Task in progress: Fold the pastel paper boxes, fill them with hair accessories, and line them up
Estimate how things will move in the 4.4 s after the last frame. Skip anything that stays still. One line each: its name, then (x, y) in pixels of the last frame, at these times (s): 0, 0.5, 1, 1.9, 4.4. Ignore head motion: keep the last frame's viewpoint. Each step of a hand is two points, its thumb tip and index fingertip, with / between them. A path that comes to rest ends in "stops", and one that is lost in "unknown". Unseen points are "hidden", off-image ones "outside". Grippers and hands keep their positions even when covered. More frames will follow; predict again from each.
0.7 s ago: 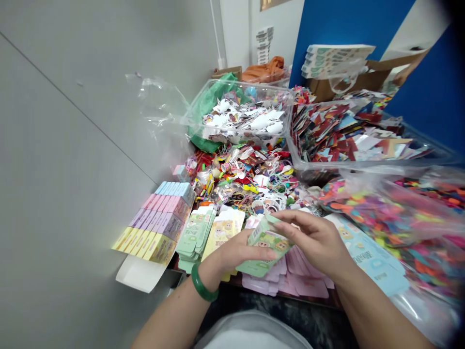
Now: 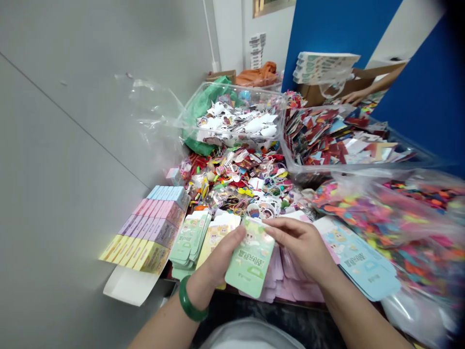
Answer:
pastel green paper box: (251, 258) (221, 222) (221, 211) (247, 218) (243, 228)
hair accessory on a white card: (254, 210) (254, 208) (263, 199) hidden hidden
left hand: (250, 224)/(260, 231) (224, 233)/(223, 221) (223, 217)/(220, 207) (250, 225)/(245, 214) (240, 227)/(238, 214)
right hand: (266, 226)/(262, 222) (258, 204)/(253, 206) (261, 191)/(260, 193) (284, 166)/(281, 167) (391, 192)/(407, 192)

